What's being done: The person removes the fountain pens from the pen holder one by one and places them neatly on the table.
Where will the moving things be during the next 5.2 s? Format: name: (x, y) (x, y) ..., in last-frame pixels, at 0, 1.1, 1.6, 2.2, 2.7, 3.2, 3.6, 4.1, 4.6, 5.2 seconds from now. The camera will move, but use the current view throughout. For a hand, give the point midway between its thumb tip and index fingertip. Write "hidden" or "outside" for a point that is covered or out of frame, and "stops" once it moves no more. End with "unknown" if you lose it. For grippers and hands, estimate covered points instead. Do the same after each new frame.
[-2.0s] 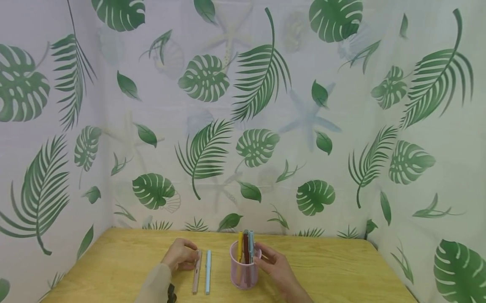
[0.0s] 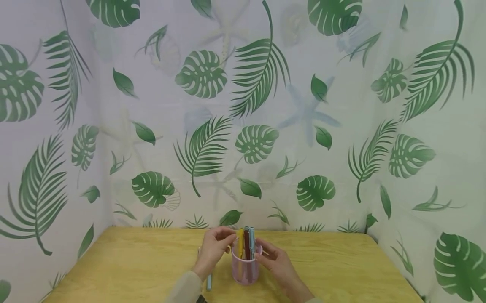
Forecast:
dark red fountain pen: (247, 250) (247, 250) (247, 251) (246, 252) (244, 251) (242, 246) (239, 243) (235, 239) (231, 232) (222, 235)
left hand: (244, 226) (254, 225) (256, 226) (252, 227) (250, 223) (245, 216) (243, 213) (238, 208) (234, 202) (228, 203)

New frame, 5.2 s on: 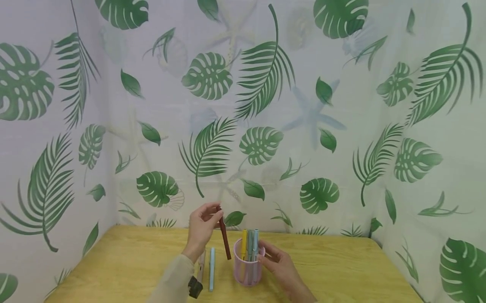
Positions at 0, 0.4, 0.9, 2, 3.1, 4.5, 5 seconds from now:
dark red fountain pen: (225, 236) (220, 239) (215, 242) (206, 247) (195, 259) (190, 268) (190, 268)
left hand: (231, 203) (230, 207) (227, 211) (218, 217) (210, 228) (206, 239) (206, 240)

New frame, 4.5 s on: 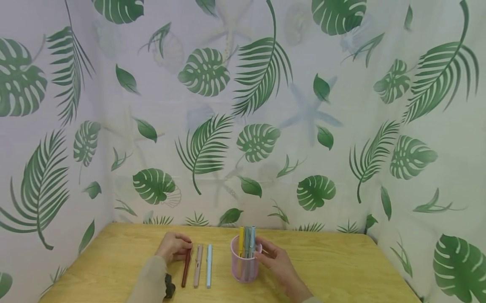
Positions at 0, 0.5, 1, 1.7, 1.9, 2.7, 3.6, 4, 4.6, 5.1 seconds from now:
dark red fountain pen: (187, 265) (188, 265) (185, 266) (186, 268) (186, 255) stops
left hand: (203, 236) (203, 237) (203, 238) (203, 238) (202, 238) (211, 227) (231, 221) (238, 220) (247, 221) (249, 220)

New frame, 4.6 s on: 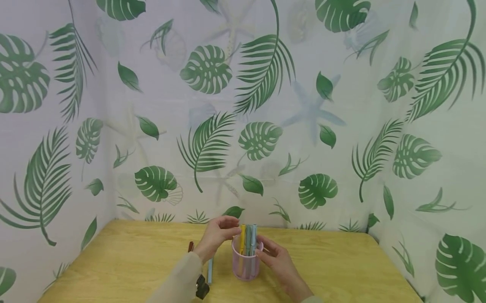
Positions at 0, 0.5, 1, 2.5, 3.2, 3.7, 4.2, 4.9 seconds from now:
yellow fountain pen: (242, 246) (242, 246) (242, 246) (241, 241) (239, 237) (238, 234) (235, 229) (226, 228)
left hand: (248, 219) (250, 218) (252, 219) (250, 216) (248, 209) (245, 206) (241, 200) (234, 200)

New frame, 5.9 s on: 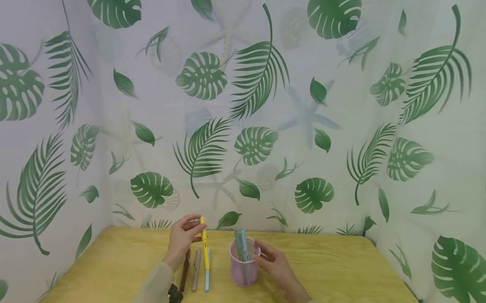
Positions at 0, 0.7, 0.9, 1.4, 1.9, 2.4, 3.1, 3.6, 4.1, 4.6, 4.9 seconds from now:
yellow fountain pen: (205, 243) (189, 249) (184, 249) (177, 250) (176, 255) (173, 263) (170, 266) (170, 268) (171, 269) (173, 270) (172, 266)
left hand: (215, 214) (205, 222) (202, 223) (196, 226) (194, 230) (192, 239) (190, 241) (190, 241) (191, 241) (192, 241) (192, 237)

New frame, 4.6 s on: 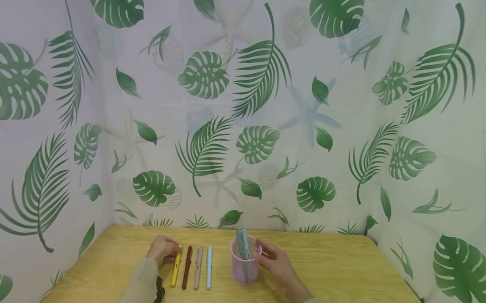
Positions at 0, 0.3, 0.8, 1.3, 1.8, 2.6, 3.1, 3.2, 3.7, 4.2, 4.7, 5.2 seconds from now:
left hand: (193, 239) (194, 236) (204, 230) (214, 228) (226, 228) (240, 223) (245, 224) (245, 224) (248, 225) (247, 224) (247, 218) (244, 212)

